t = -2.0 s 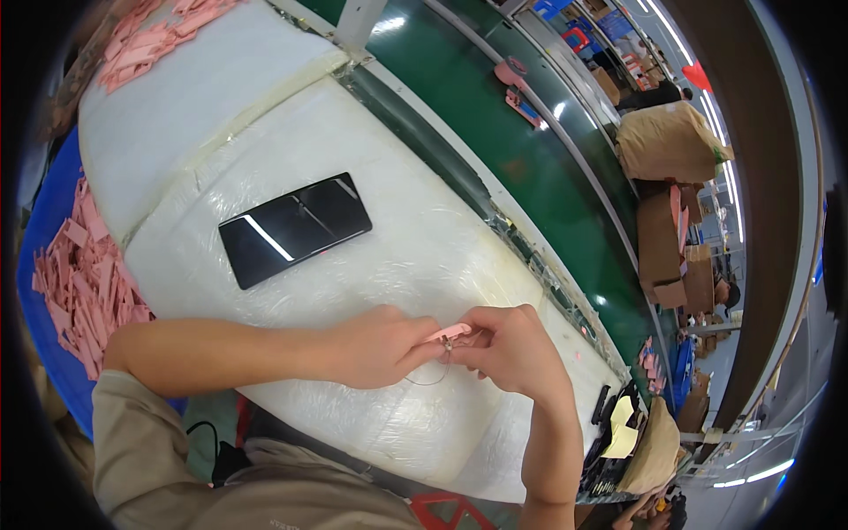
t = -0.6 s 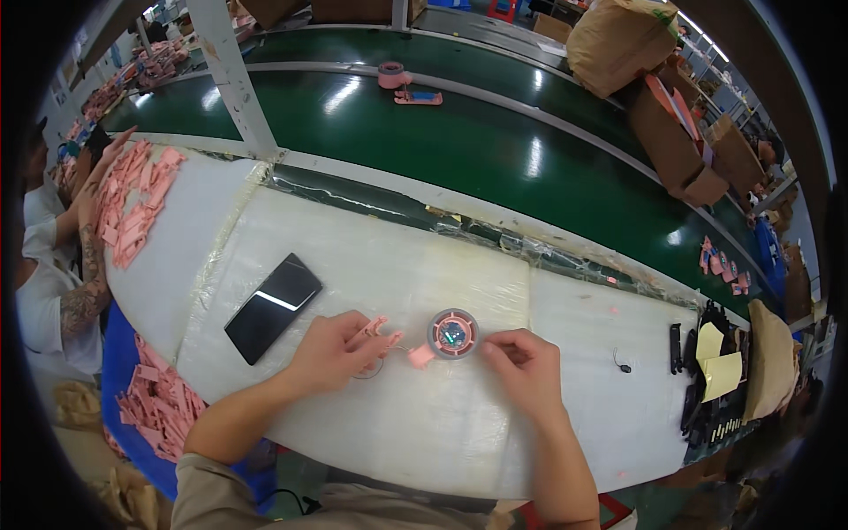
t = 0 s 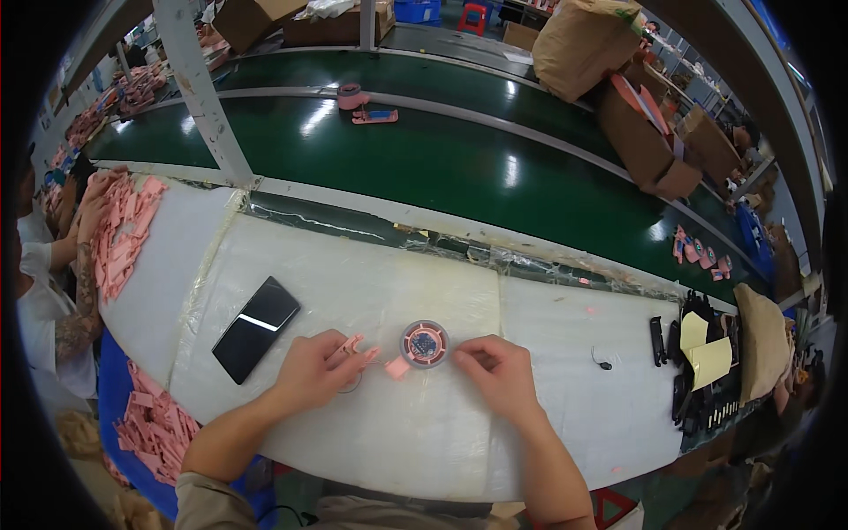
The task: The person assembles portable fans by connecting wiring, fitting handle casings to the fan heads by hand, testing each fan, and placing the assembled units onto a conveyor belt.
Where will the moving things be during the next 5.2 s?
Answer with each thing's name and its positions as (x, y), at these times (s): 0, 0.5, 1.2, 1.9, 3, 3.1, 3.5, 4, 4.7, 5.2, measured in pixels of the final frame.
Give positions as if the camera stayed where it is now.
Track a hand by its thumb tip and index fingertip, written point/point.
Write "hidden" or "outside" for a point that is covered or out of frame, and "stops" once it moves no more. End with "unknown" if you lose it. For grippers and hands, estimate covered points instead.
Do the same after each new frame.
pink fan with wired handle: (420, 347) (422, 343) (407, 329) (435, 122) stops
pink fan with wired handle: (689, 250) (689, 250) (689, 250) (669, 236) (373, 295) (351, 308) (277, 350) (405, 383) (411, 364) (397, 363)
left hand: (367, 357)/(354, 361) (366, 348)/(371, 343) (350, 329)/(343, 304) (362, 345)/(358, 299) (422, 381)/(426, 337) (396, 405)/(391, 364) (341, 422)/(329, 389) (400, 415)/(408, 405) (374, 397)/(388, 380) (387, 397)/(387, 363)
right hand: (458, 355)/(461, 350) (459, 353)/(462, 347) (401, 342)/(411, 286) (658, 243)/(670, 250) (456, 347)/(446, 355) (424, 366)/(415, 348) (307, 364)/(289, 309) (427, 364)/(439, 342) (400, 398)/(378, 385) (409, 384)/(387, 377)

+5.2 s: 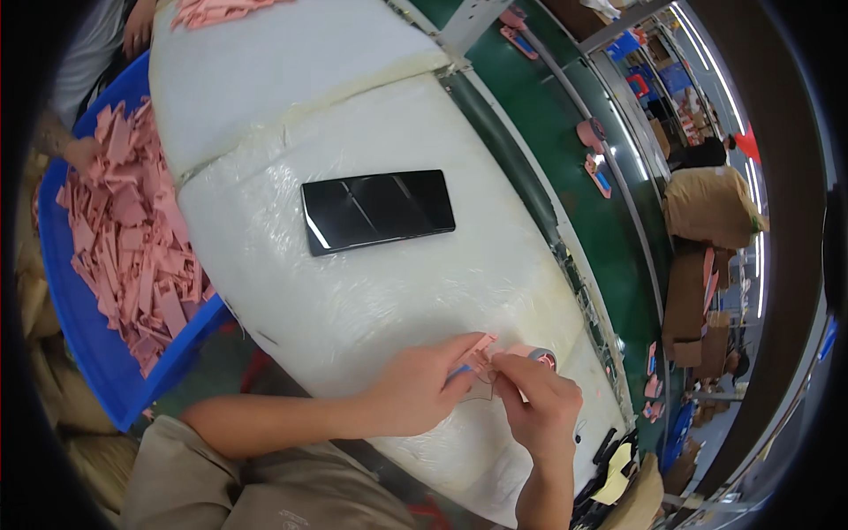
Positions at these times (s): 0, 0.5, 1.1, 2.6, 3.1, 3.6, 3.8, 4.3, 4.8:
pink fan with wired handle: (525, 358) (515, 356) (514, 355) (500, 359) (539, 375) (558, 375) (547, 371) (538, 370) (526, 370)
left hand: (472, 375)/(483, 339) (476, 378)/(489, 356) (475, 382)/(491, 345) (472, 392)/(494, 353) (488, 364)/(479, 347) (463, 361)/(468, 343) (454, 349)/(459, 334) stops
right hand: (498, 374)/(496, 359) (498, 381)/(503, 370) (498, 381)/(500, 369) (486, 375)/(500, 361) (572, 367)/(578, 359) (556, 379)/(552, 381) (545, 381)/(545, 382) (531, 379)/(531, 380) (522, 394)/(525, 393)

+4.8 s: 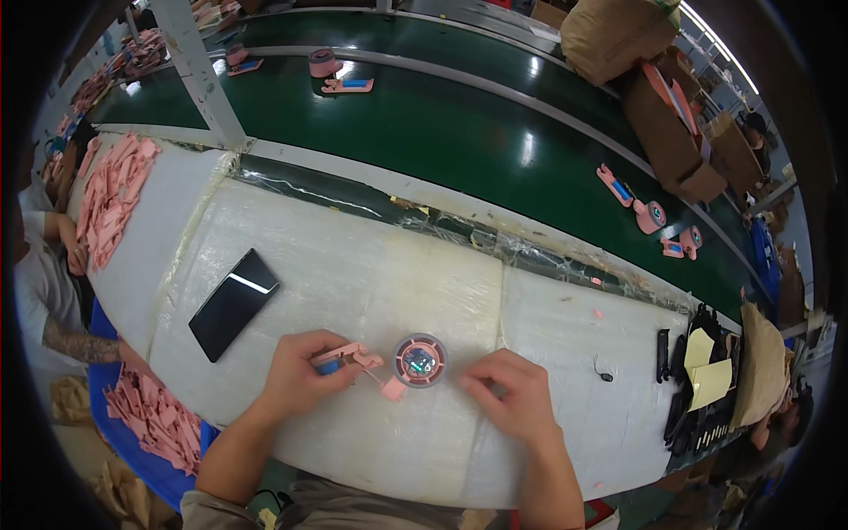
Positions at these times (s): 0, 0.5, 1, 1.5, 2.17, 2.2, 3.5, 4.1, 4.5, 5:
pink fan with wired handle: (416, 363) (415, 360) (310, 78) stops
pink fan with wired handle: (648, 216) (648, 216) (648, 216) (639, 172) (496, 353) (487, 352) (382, 342) (381, 346) (373, 345) (373, 345)
left hand: (359, 368)/(356, 354) (351, 391)/(341, 363) (416, 229)/(401, 189) (433, 228)/(428, 215) (401, 358)/(379, 292) (393, 355)/(374, 295) (391, 374)/(403, 334) (392, 375)/(402, 337) (391, 375)/(399, 338) (393, 369)/(394, 341)
right hand: (462, 379)/(467, 375) (414, 448)/(411, 435) (552, 207)/(567, 182) (633, 187)/(641, 159) (488, 374)/(489, 313) (479, 367)/(481, 312) (423, 350)/(406, 337) (420, 350)/(394, 338) (397, 352)/(387, 341) (397, 348)/(390, 338)

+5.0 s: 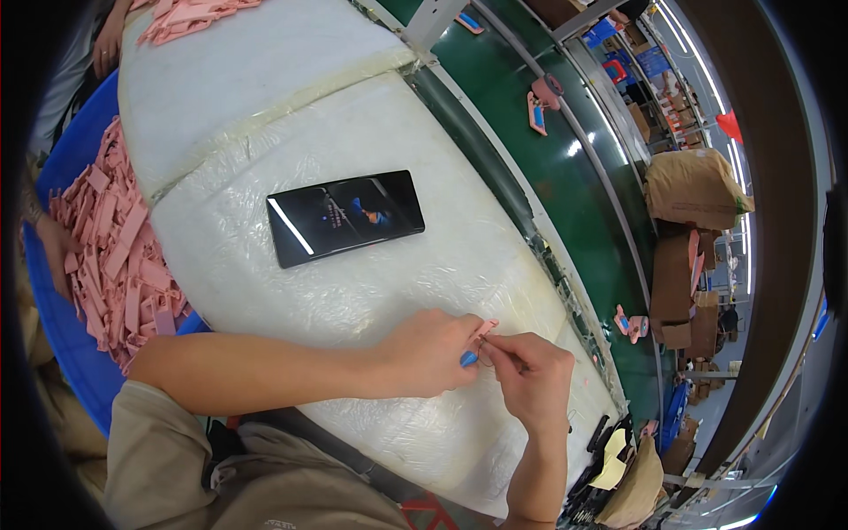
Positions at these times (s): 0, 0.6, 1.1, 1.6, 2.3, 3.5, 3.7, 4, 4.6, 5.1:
pink fan with wired handle: (482, 338) (482, 340) (483, 340) (501, 346) (509, 360) (490, 357) (494, 357) (510, 309) (568, 136) (568, 136)
pink fan with wired handle: (636, 326) (636, 326) (636, 326) (636, 326) (636, 326) (636, 326) (636, 326) (636, 326) (624, 270) (709, 284)
left hand: (476, 363)/(478, 337) (478, 365)/(469, 347) (473, 368)/(489, 339) (456, 361)/(491, 329) (462, 348)/(459, 330) (443, 342)/(438, 329) (452, 344)/(441, 329) (484, 298)/(466, 265) (502, 285)/(513, 254) (551, 349)/(566, 270)
right hand: (491, 347)/(492, 336) (492, 349)/(492, 341) (491, 338)/(502, 330) (471, 361)/(479, 339) (528, 381)/(540, 359) (519, 367)/(525, 362) (500, 384)/(529, 351) (503, 327)/(532, 281) (620, 266)/(634, 265) (677, 277)/(699, 254)

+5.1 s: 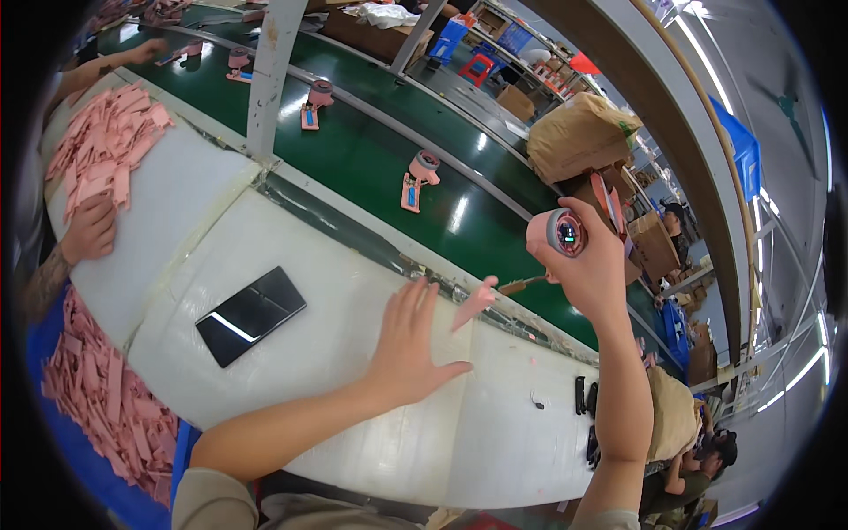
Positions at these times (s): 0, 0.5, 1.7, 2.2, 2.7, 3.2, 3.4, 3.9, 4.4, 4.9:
pink fan with wired handle: (556, 237) (449, 364) (432, 364) (433, 363) (436, 364) (439, 363) (438, 363) (439, 360) (418, 377) (414, 378)
left hand: (458, 352)/(432, 286) (390, 393)/(389, 357) (402, 398)/(409, 371) (400, 399)/(408, 372) (401, 399)/(411, 372) (401, 397)/(410, 368) (400, 397)/(409, 370) (401, 397)/(410, 370) (393, 402)/(406, 370) (396, 393)/(391, 373)
right hand: (536, 244)/(557, 209) (438, 368)/(462, 342) (423, 388)/(416, 374) (420, 389)/(411, 375) (416, 386)/(415, 377) (415, 384)/(415, 374) (415, 384)/(413, 375) (415, 379)/(414, 370) (405, 395)/(407, 367) (406, 395)/(408, 370)

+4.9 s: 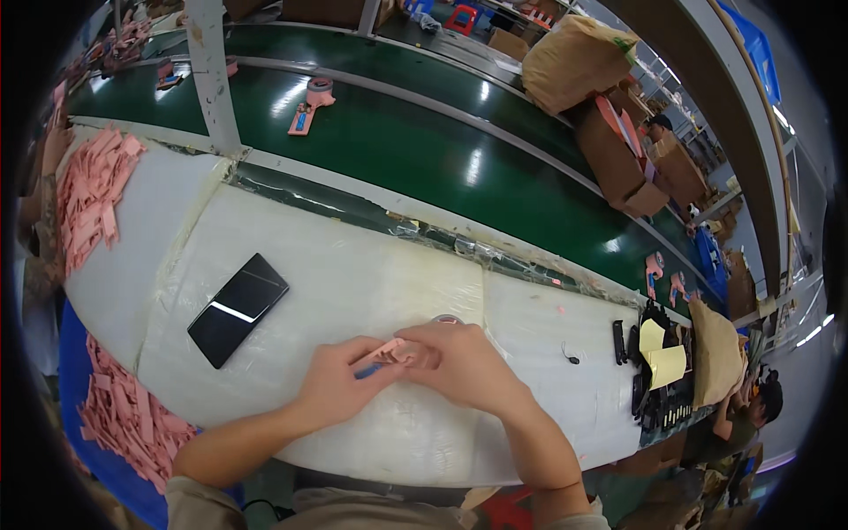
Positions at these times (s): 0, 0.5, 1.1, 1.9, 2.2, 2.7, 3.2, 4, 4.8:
pink fan with wired handle: (417, 348) (419, 345) (426, 342) (392, 340) (391, 265) (409, 118) stops
pink fan with wired handle: (653, 268) (653, 268) (653, 268) (653, 268) (653, 268) (653, 268) (627, 247) (410, 298) (354, 340)
left hand: (396, 368)/(391, 346) (384, 357)/(373, 352) (387, 357)/(368, 356) (363, 369)/(345, 365) (367, 294)/(351, 257) (390, 292)/(392, 260) (402, 287)/(401, 258) (425, 364)/(430, 365) (368, 424)/(367, 394)
right hand: (407, 369)/(406, 341) (496, 339)/(496, 336) (478, 352)/(482, 350) (424, 374)/(431, 314) (425, 288)/(430, 243) (606, 253)/(629, 250) (591, 253)/(608, 241) (449, 390)/(433, 337) (398, 375)/(375, 367)

